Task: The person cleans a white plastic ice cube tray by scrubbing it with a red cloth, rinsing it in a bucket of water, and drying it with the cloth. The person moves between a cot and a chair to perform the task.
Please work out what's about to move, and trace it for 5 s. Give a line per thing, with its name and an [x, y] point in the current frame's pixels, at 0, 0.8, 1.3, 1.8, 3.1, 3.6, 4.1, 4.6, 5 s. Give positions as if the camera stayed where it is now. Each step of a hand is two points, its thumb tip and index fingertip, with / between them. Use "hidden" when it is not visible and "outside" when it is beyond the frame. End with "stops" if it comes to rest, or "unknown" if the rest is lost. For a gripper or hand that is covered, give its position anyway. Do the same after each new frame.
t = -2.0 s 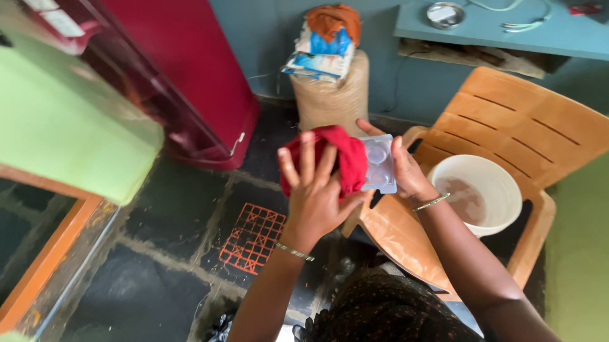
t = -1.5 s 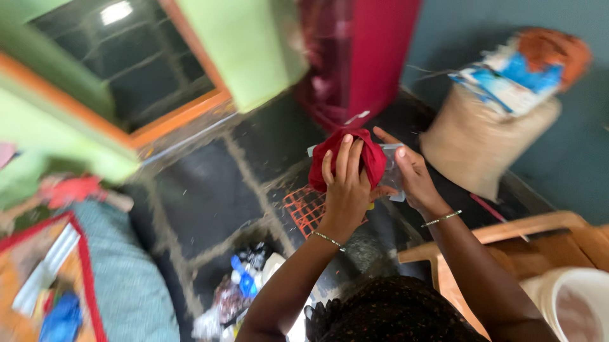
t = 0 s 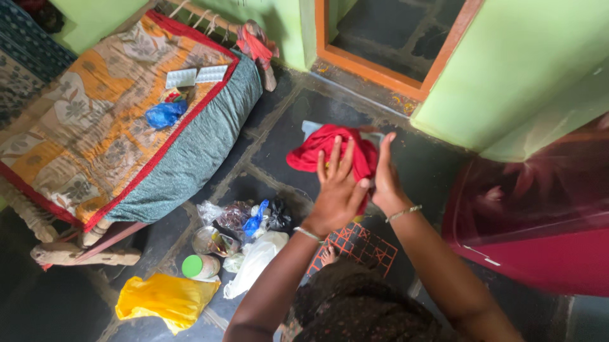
white plastic ice cube tray: [343, 141] [183, 235] outside outside outside outside hidden hidden hidden
red cloth: [331, 152] [194, 259] outside outside outside hidden hidden hidden hidden
left hand: [359, 183]/[359, 168] [230, 251]/[209, 258] outside outside outside unknown
right hand: [395, 136]/[359, 133] [210, 213]/[197, 219] outside outside outside outside unknown

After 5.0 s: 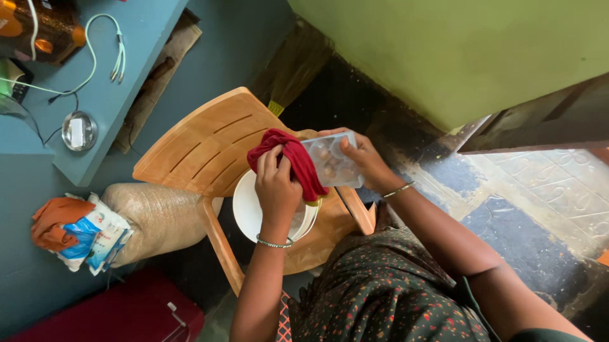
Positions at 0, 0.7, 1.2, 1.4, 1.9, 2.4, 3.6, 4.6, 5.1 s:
white plastic ice cube tray: [324, 161] [316, 165] [316, 161] [314, 164] [311, 168] [313, 168] [313, 181] [304, 167] [280, 202]
red cloth: [288, 161] [293, 160] [293, 164] [292, 168] [287, 170] [288, 168] [240, 175] [226, 189] [257, 190]
left hand: [293, 167]/[290, 151] [291, 169]/[288, 155] [292, 164]/[286, 151] [293, 162]/[285, 150] [283, 168]/[277, 159] [289, 170]/[283, 159] [242, 192]/[242, 178] [209, 179]/[221, 165] [253, 187]/[255, 182]
right hand: [342, 140]/[322, 138] [332, 139]/[310, 148] [327, 136]/[306, 144] [324, 140]/[304, 147] [324, 143]/[304, 152] [325, 142]/[306, 149] [368, 145]/[320, 139] [363, 151]/[323, 122] [334, 224]/[306, 172]

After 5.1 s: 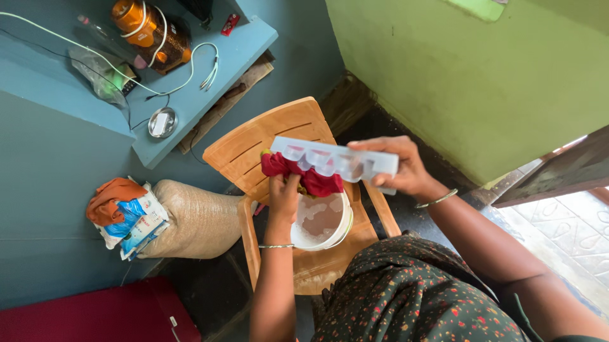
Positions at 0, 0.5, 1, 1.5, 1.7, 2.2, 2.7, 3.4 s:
white plastic ice cube tray: [333, 161] [322, 139] [331, 132] [327, 143] [325, 144] [337, 125] [329, 133] [317, 174]
red cloth: [303, 173] [303, 162] [256, 167] [298, 162] [300, 170] [298, 140] [277, 157] [331, 221]
left hand: [300, 169]/[303, 167] [311, 154]/[312, 149] [286, 175]/[300, 159] [342, 176]/[322, 158] [346, 179]/[318, 160] [338, 156]/[323, 132] [307, 167]/[299, 154] [288, 210]/[287, 183]
right hand: [376, 181]/[357, 145] [349, 157]/[347, 127] [386, 113]/[352, 105] [351, 124]/[337, 118] [347, 124]/[334, 120] [373, 84]/[338, 100] [370, 94]/[347, 113] [348, 119]/[323, 139]

